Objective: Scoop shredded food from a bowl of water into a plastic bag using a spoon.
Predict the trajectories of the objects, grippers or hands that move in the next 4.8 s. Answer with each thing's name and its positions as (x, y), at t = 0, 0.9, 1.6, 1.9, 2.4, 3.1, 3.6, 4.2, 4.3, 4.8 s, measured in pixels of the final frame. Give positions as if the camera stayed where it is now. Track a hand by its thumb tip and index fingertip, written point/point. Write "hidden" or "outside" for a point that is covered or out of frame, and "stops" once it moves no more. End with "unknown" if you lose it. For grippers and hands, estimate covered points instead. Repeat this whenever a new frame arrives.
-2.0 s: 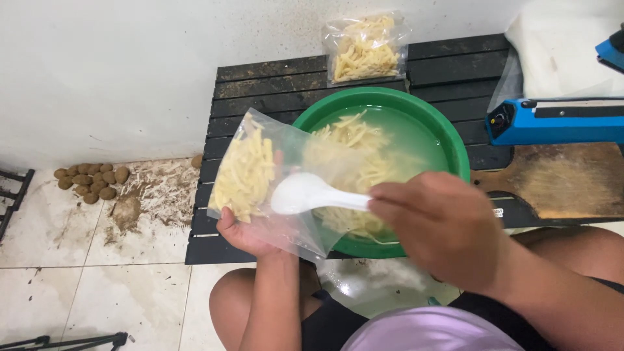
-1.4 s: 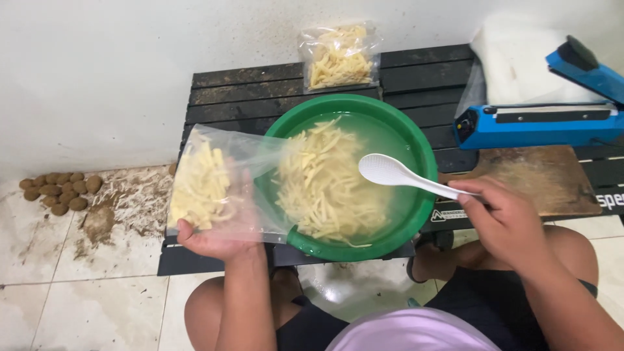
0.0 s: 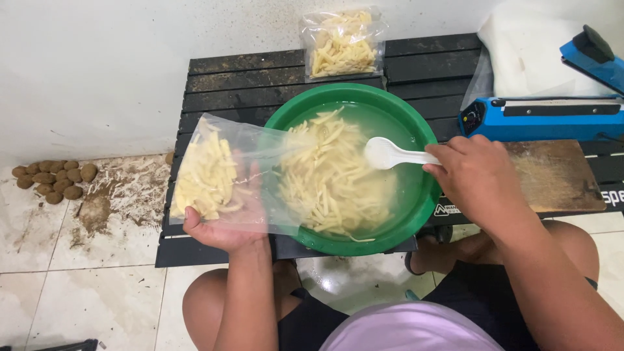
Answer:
white plastic spoon: (398, 155) (314, 196) (360, 154) (387, 161) (400, 210) (328, 161) (388, 154) (340, 199) (332, 184) (376, 143)
left hand: (192, 208)/(201, 158) (174, 208)/(182, 164) (180, 206)/(189, 166) (180, 208)/(190, 166) (193, 204)/(201, 159) (186, 202)/(195, 163) stops
right hand: (428, 169)/(430, 150) (351, 211)/(342, 209) (381, 166)/(382, 158) (411, 175)/(409, 165) (424, 219)/(434, 212) (342, 167)/(349, 160) (405, 153)/(412, 153) (354, 205)/(362, 196) (347, 188)/(352, 180) (388, 141)/(401, 141)

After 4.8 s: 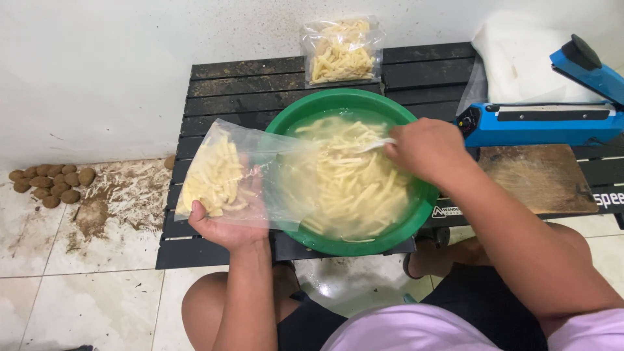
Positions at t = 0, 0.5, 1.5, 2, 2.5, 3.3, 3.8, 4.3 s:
white plastic spoon: (375, 145) (389, 204) (381, 162) (346, 204) (362, 150) (374, 205) (414, 156) (383, 178)
right hand: (388, 143)/(400, 144) (405, 207)/(410, 201) (399, 161)/(402, 159) (364, 203)/(365, 196) (374, 151)/(380, 148) (408, 213)/(402, 197) (444, 176)/(438, 159) (402, 190)/(397, 177)

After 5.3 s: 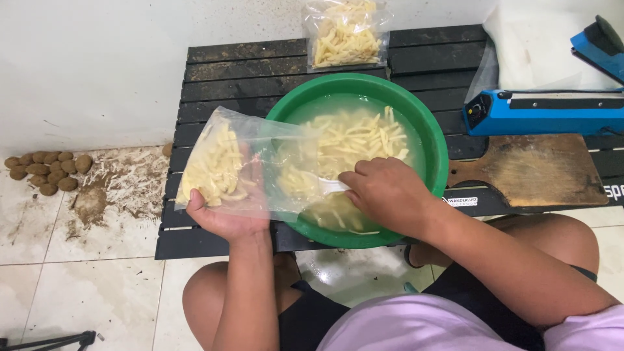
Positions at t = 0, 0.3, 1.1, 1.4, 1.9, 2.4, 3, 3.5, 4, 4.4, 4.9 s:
white plastic spoon: (329, 185) (330, 195) (329, 208) (329, 209) (329, 210) (329, 211) (331, 211) (332, 210) (332, 211) (332, 208) (334, 198)
spoonful of potato strips: (298, 183) (298, 190) (303, 201) (303, 201) (303, 201) (303, 201) (304, 202) (304, 202) (304, 202) (303, 200) (302, 193)
right hand: (349, 194)/(352, 184) (348, 204)/(355, 195) (356, 215)/(350, 208) (358, 217)/(352, 214) (358, 217)/(353, 214) (356, 219)/(348, 211) (359, 220)/(349, 213) (358, 221)/(348, 212) (354, 222)/(347, 212) (352, 220)/(354, 212) (354, 207)/(355, 196)

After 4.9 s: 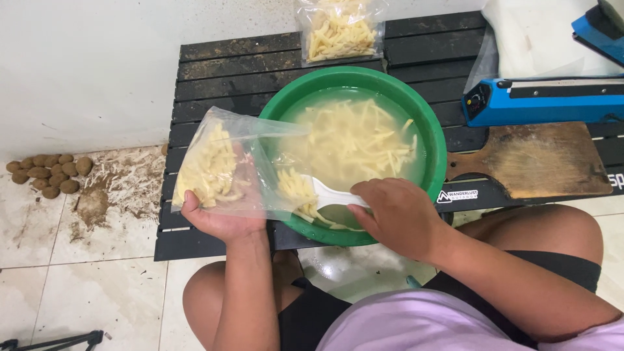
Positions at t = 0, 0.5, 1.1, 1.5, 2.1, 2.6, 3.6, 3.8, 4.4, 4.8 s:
white plastic spoon: (330, 196) (372, 162) (428, 142) (431, 139) (430, 140) (430, 138) (430, 138) (430, 139) (417, 141) (422, 133)
spoonful of potato strips: (297, 191) (336, 155) (397, 128) (401, 120) (401, 120) (403, 117) (403, 117) (402, 118) (386, 138) (390, 129)
right hand: (350, 205)/(352, 193) (402, 173)/(403, 160) (458, 162)/(460, 148) (455, 160)/(457, 148) (457, 162)/(458, 149) (455, 161)/(458, 148) (454, 162)/(458, 148) (452, 163)/(456, 148) (453, 153)/(448, 137) (459, 148)/(454, 133)

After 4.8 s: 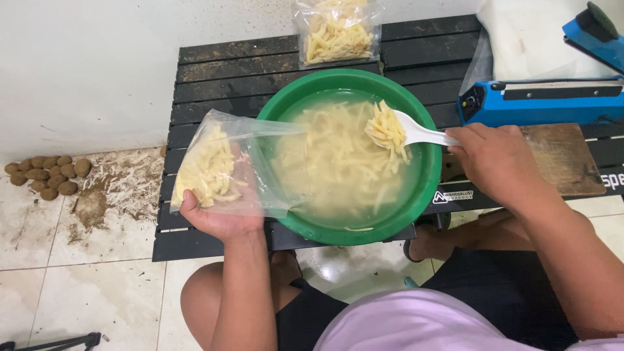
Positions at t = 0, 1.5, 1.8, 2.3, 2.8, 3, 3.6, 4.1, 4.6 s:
white plastic spoon: (417, 134) (419, 83) (414, 89) (412, 94) (408, 118) (384, 137) (276, 162) (261, 134) (263, 173)
spoonful of potato strips: (386, 130) (386, 90) (381, 95) (380, 99) (375, 124) (349, 147) (242, 178) hidden hidden
left hand: (190, 191)/(201, 146) (189, 191)/(200, 149) (188, 192)/(201, 149) (188, 192)/(201, 148) (191, 194)/(197, 152) (195, 195)/(195, 155) (197, 203)/(197, 150) stops
right hand: (454, 149)/(448, 133) (487, 97)/(472, 78) (484, 99)/(470, 88) (476, 106)/(463, 93) (462, 119)/(454, 114) (441, 132)/(431, 129) (339, 163)/(319, 155) (307, 147)/(297, 139) (334, 182)/(310, 177)

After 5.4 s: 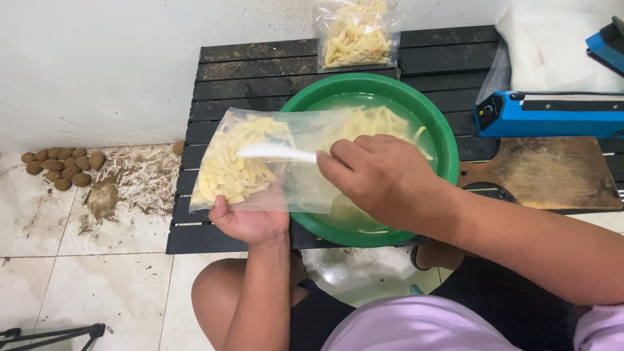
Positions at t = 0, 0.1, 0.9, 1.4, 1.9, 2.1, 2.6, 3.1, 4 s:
clear plastic bag of potato strips: (261, 161) (264, 163) (279, 160) (274, 167) (267, 173) (269, 173) (260, 175) (250, 176) (253, 174)
white plastic spoon: (283, 152) (301, 132) (290, 129) (288, 171) (294, 171) (281, 195) (317, 171) (442, 120) (403, 155)
left hand: (221, 197)/(223, 152) (223, 197)/(223, 149) (253, 208)/(234, 155) (212, 211)/(211, 145) (183, 215)/(215, 144) (189, 212)/(224, 146) (184, 212)/(219, 142) (180, 213)/(204, 150) (190, 205)/(211, 147)
right hand: (341, 162)/(328, 154) (352, 151)/(342, 143) (338, 156)/(327, 154) (358, 190)/(340, 186) (363, 200)/(340, 188) (336, 212)/(323, 208) (383, 183)/(368, 182) (479, 142)/(474, 133) (431, 161)/(424, 160)

